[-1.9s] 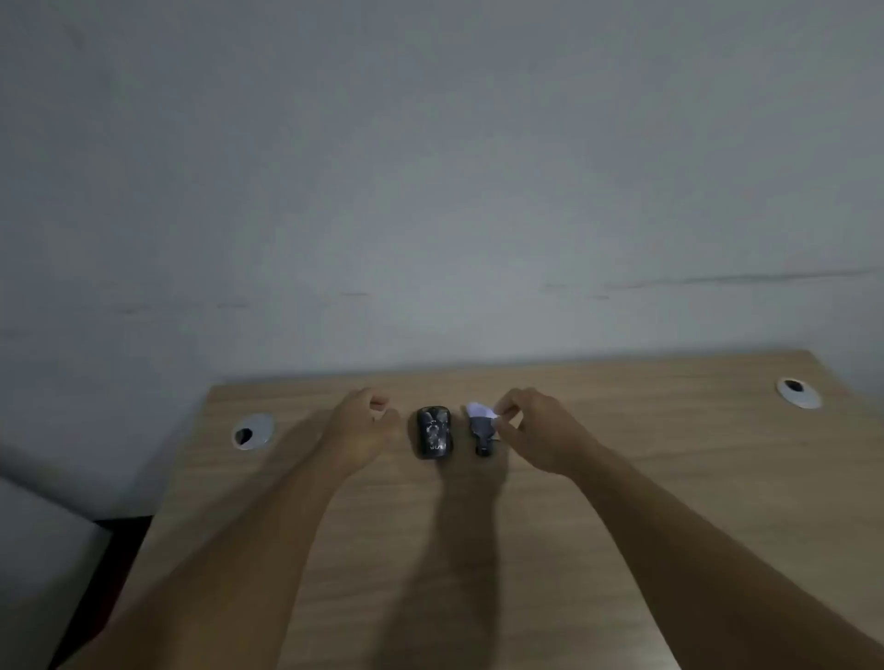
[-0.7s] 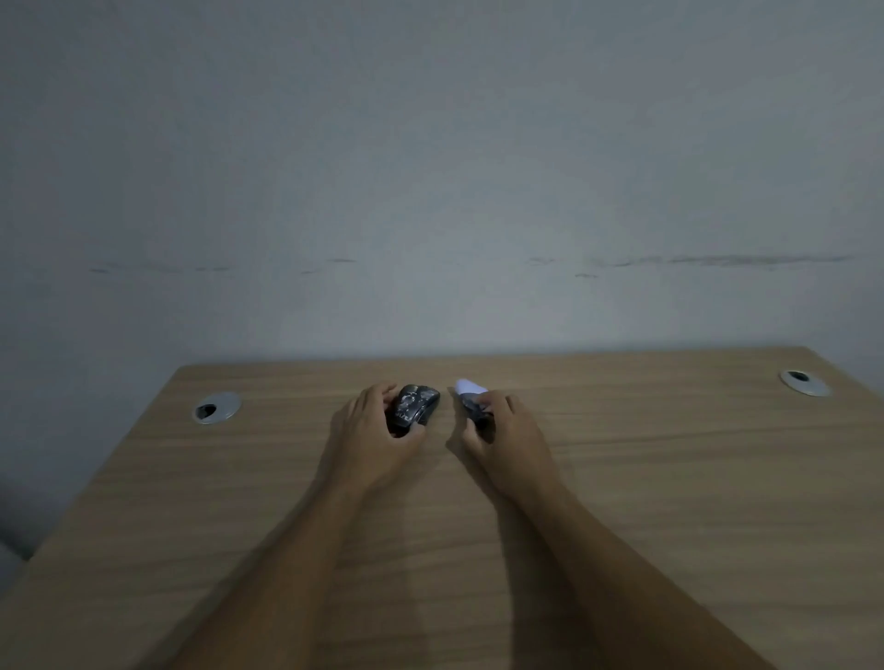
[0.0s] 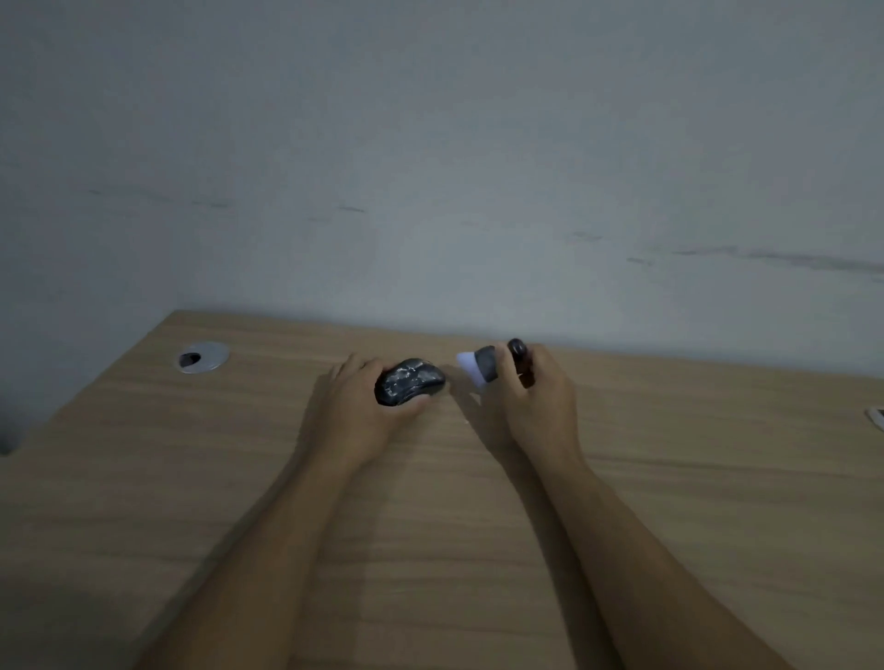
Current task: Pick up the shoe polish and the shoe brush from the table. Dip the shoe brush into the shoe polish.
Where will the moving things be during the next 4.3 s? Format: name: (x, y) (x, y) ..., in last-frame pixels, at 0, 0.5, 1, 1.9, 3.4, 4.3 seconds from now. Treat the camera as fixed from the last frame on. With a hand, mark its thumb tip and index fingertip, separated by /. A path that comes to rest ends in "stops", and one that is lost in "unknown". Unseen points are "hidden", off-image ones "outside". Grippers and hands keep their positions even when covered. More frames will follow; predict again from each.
small brush with lavender bristles: (492, 362) (487, 356) (470, 361) stops
left hand: (429, 393)/(406, 370) (435, 396)/(424, 362) (440, 403)/(426, 368) (441, 404)/(429, 362) stops
right hand: (505, 352)/(507, 372) (498, 345)/(505, 364) (487, 350)/(494, 366) (479, 352)/(486, 364) (484, 348)/(491, 364) (482, 351)/(484, 362)

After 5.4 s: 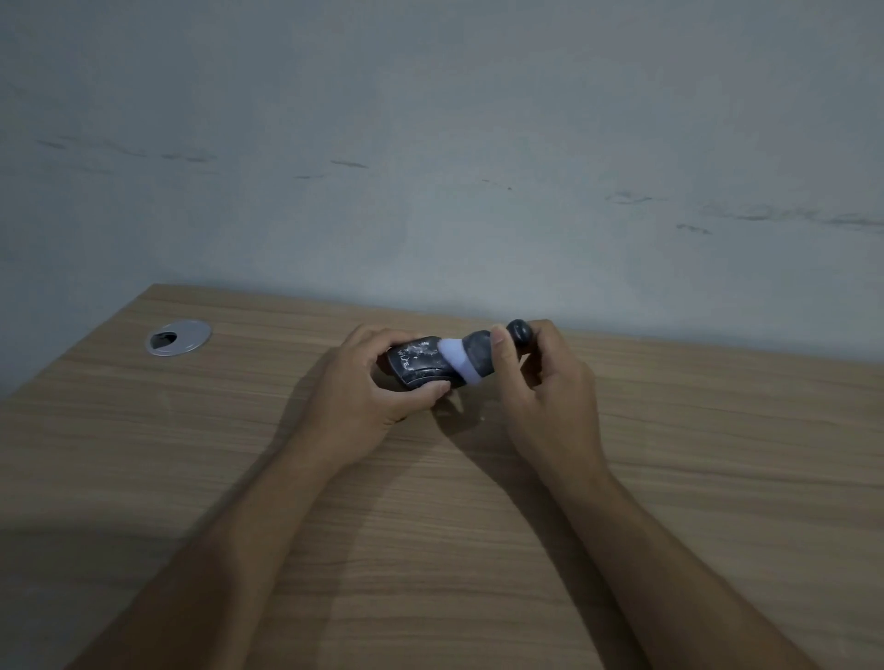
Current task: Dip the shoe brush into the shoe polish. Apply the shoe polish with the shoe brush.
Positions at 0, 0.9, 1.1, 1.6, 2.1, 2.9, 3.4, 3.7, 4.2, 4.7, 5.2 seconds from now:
small brush with lavender bristles: (483, 351) (463, 353) (483, 342) (450, 352) (444, 357) (472, 359) (470, 361) (473, 340) (477, 352) (477, 356) (481, 358)
left hand: (444, 387)/(427, 342) (439, 389)/(426, 340) (446, 384)/(430, 339) (445, 382)/(426, 349) (442, 382)/(419, 355) (434, 390)/(418, 343) (444, 395)/(430, 341) (436, 392)/(430, 336) (438, 388)/(427, 330) (447, 390)/(436, 330) (437, 382)/(442, 323)
right hand: (505, 335)/(508, 355) (484, 340)/(488, 348) (503, 334)/(507, 342) (471, 354)/(464, 342) (468, 354)/(462, 342) (487, 351)/(490, 351) (487, 348)/(492, 357) (492, 336)/(498, 344) (493, 341)/(499, 350) (490, 347)/(496, 355) (494, 350)/(502, 362)

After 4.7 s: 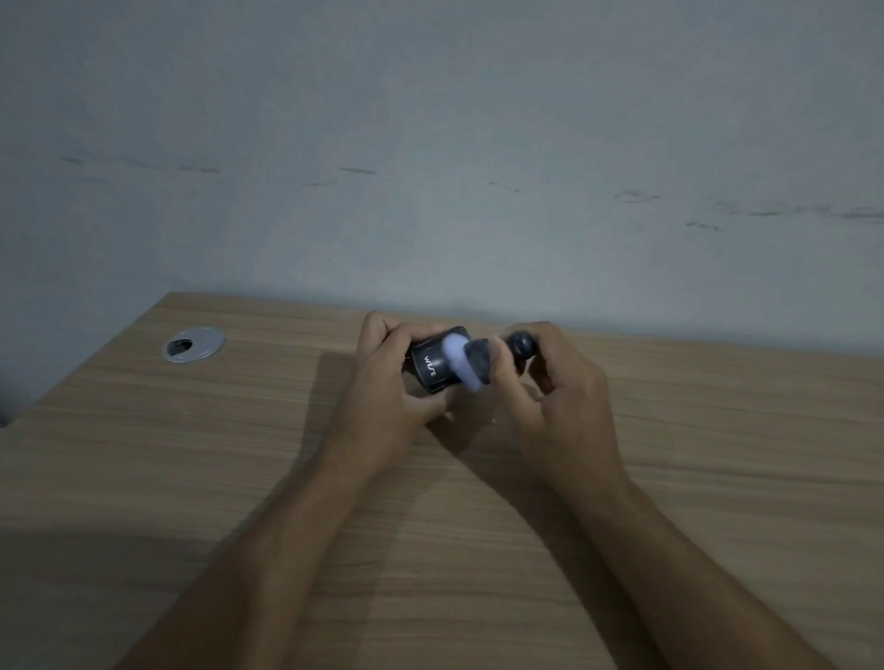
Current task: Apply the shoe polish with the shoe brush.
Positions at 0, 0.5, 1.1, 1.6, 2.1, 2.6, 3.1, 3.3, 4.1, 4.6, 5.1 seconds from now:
black computer mouse: (439, 358) (445, 356) (451, 363) (452, 361) (461, 364) (461, 368) (450, 349) (450, 349) (422, 339) (441, 351) (435, 345)
small brush with lavender bristles: (486, 356) (491, 359) (483, 340) (502, 337) (518, 338) (512, 336) (517, 340) (512, 334) (478, 337) (493, 342) (461, 366)
left hand: (457, 391)/(445, 332) (446, 383)/(451, 325) (423, 383)/(448, 309) (424, 393)/(439, 301) (435, 396)/(445, 305) (473, 400)/(453, 344) (456, 367)/(449, 330) (451, 356)/(450, 342) (422, 334)/(431, 361) (453, 362)/(433, 342) (430, 386)/(425, 323)
right hand: (499, 348)/(505, 355) (503, 351)/(512, 362) (497, 331)/(501, 332) (519, 333)/(514, 327) (532, 330)/(528, 325) (531, 330)/(527, 327) (535, 328)/(530, 341) (534, 324)/(529, 337) (496, 336)/(501, 338) (508, 336)/(511, 345) (475, 356)/(486, 363)

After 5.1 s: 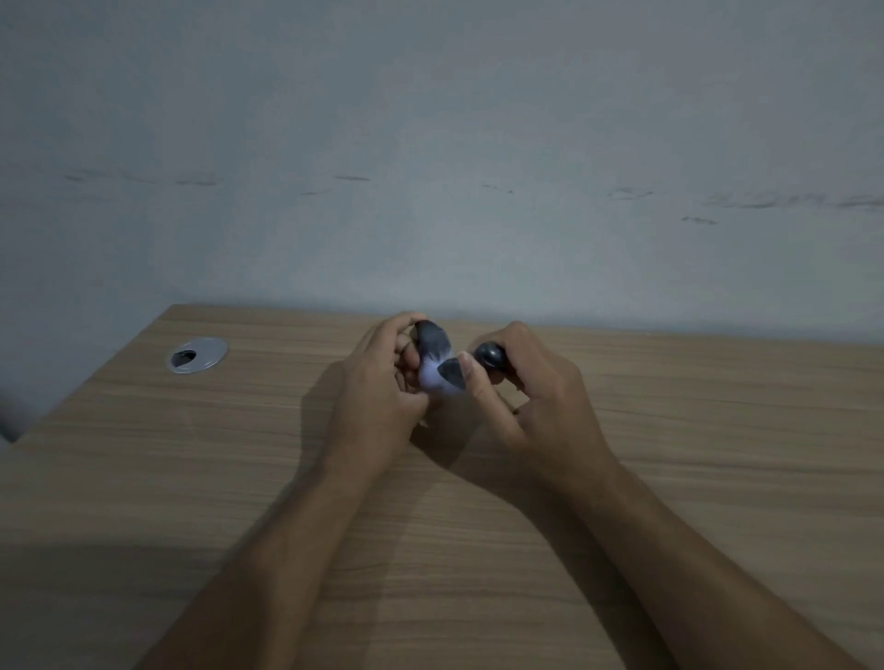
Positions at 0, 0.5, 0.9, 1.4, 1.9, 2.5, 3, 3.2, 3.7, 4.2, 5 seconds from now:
black computer mouse: (434, 348) (432, 350) (450, 355) (466, 359) (465, 356) (451, 345) (446, 345) (446, 349) (440, 349) (427, 336) (428, 330)
small brush with lavender bristles: (460, 369) (450, 367) (478, 344) (491, 330) (507, 330) (501, 333) (502, 328) (496, 344) (492, 346) (472, 335) (477, 340)
left hand: (431, 389)/(423, 327) (435, 393)/(423, 325) (457, 383)/(441, 320) (465, 392)/(455, 330) (464, 389)/(452, 330) (459, 380)/(431, 330) (449, 370)/(426, 337) (447, 375)/(431, 333) (439, 367)/(430, 343) (412, 329)/(428, 351) (409, 328)/(435, 348)
right hand: (473, 358)/(484, 364) (463, 367)/(472, 364) (496, 341)/(498, 337) (511, 334)/(510, 327) (524, 328)/(523, 326) (519, 327)/(517, 331) (521, 325)/(516, 327) (515, 330)/(511, 342) (512, 332)/(507, 346) (494, 342)/(497, 326) (490, 350)/(487, 334)

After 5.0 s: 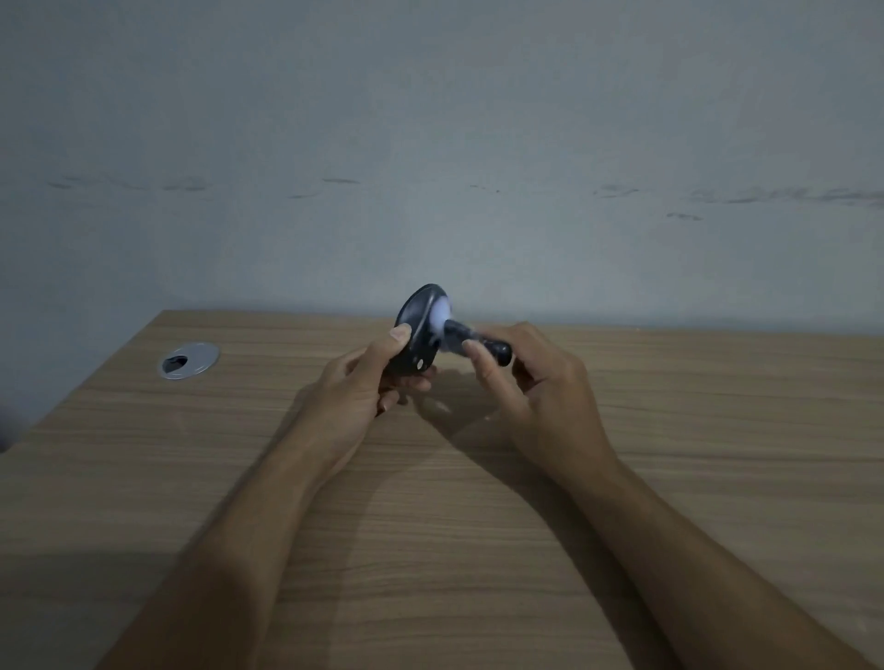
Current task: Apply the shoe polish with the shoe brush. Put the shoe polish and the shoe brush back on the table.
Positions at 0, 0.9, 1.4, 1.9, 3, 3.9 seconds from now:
black computer mouse: (418, 330) (419, 330) (432, 342) (436, 350) (449, 356) (427, 367)
small brush with lavender bristles: (467, 338) (487, 329) (489, 336) (492, 346) (517, 346) (499, 368)
left hand: (399, 328)/(426, 348) (405, 334)/(419, 341) (433, 361)/(416, 332) (436, 375)/(419, 324) (449, 379)/(434, 334) (464, 374)/(407, 370)
right hand: (480, 348)/(477, 332) (503, 330)/(493, 338) (507, 328)/(502, 336) (507, 333)/(504, 344) (527, 334)/(525, 349) (480, 398)/(512, 366)

